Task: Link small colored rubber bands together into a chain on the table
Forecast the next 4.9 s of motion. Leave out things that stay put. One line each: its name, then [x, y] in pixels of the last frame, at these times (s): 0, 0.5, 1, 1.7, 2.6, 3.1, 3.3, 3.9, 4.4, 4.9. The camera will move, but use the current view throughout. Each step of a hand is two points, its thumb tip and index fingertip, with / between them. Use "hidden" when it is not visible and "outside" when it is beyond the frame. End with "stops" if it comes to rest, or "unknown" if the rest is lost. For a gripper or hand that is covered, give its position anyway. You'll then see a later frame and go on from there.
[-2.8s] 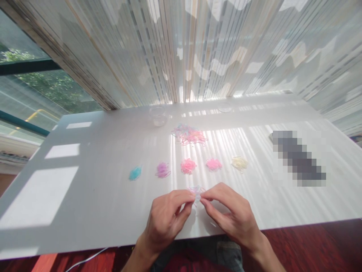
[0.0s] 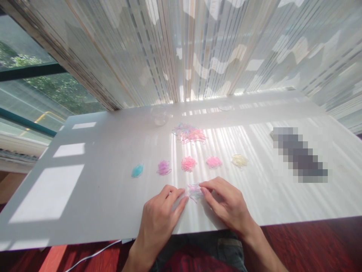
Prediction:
left hand: [184, 196]/[184, 192] [181, 196]/[183, 198] [188, 197]/[190, 197] [189, 194]/[190, 193] [156, 175]/[157, 173] [188, 199]/[189, 193] [187, 196]/[189, 195] [183, 197]/[187, 196] [185, 192]/[187, 187] [183, 191]/[188, 188]
right hand: [204, 189]/[199, 189] [201, 194]/[196, 188] [202, 195]/[196, 195] [202, 193]/[197, 193] [203, 190]/[197, 191] [203, 190]/[197, 190] [203, 190]/[197, 190] [200, 195]/[195, 189] [215, 176]/[212, 176] [221, 168]/[220, 166]

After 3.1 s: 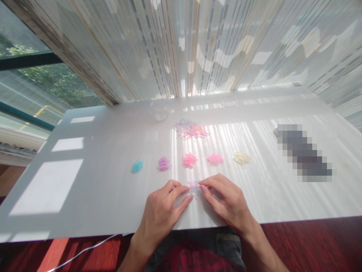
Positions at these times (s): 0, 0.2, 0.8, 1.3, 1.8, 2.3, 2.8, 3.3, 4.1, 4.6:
left hand: [188, 195]/[190, 190] [188, 192]/[189, 191] [183, 193]/[187, 193] [185, 188]/[188, 184] [184, 187]/[188, 185] [187, 185]/[189, 185] [186, 188]/[191, 189] [189, 190]/[193, 189] [183, 179]/[183, 178] [207, 152]/[211, 151]
right hand: [204, 187]/[198, 187] [204, 187]/[198, 187] [200, 192]/[196, 186] [217, 173]/[214, 173] [223, 165]/[221, 163] [202, 190]/[196, 188] [200, 192]/[195, 187] [202, 190]/[196, 190] [205, 187]/[201, 188] [212, 185]/[208, 186]

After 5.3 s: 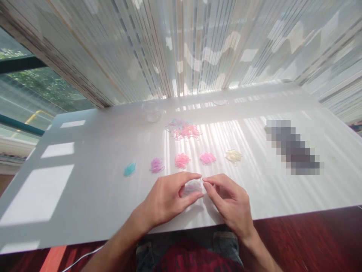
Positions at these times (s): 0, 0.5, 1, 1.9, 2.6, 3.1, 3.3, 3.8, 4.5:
left hand: [198, 192]/[201, 177] [199, 188]/[201, 186] [187, 186]/[189, 182] [176, 190]/[179, 183] [178, 191]/[182, 192] [144, 184]/[148, 181] [117, 175]/[120, 173] [116, 176]/[117, 175] [112, 177]/[117, 175]
right hand: [206, 184]/[202, 184] [207, 188]/[203, 185] [210, 174]/[208, 172] [205, 181]/[201, 178] [192, 193]/[187, 193] [197, 189]/[193, 191] stops

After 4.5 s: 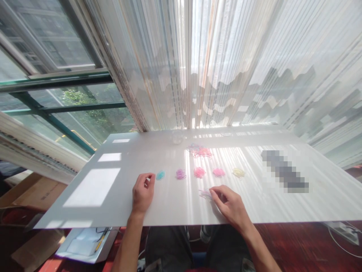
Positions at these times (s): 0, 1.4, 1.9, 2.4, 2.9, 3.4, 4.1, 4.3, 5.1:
left hand: [153, 176]/[154, 177] [153, 175]/[155, 178] [156, 177]/[157, 177] [153, 176]/[155, 175] [202, 196]/[204, 188] [200, 194]/[201, 197] [200, 193]/[202, 195] [199, 193]/[202, 195] [202, 196]/[203, 193]

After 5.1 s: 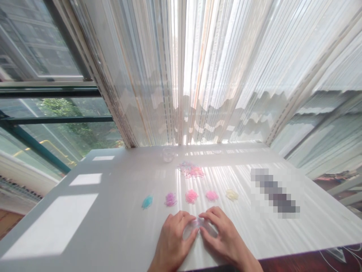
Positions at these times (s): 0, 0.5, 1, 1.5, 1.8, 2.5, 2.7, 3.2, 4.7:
right hand: [204, 226]/[199, 220] [206, 224]/[202, 225] [208, 237]/[205, 243] [205, 221]/[202, 223] [203, 224]/[199, 227] [205, 223]/[201, 225] [205, 224]/[202, 226] [204, 223]/[202, 226] [240, 193]/[238, 194]

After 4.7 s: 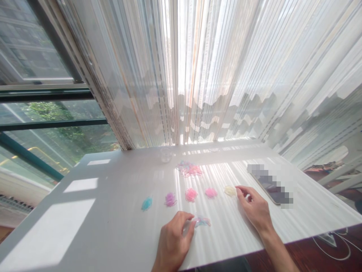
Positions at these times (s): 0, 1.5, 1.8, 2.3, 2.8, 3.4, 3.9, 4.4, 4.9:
right hand: [238, 188]/[235, 189] [201, 225]/[197, 221] [202, 221]/[199, 223] [203, 220]/[199, 223] [202, 220]/[200, 225] [202, 223]/[199, 221] [202, 222]/[200, 225] stops

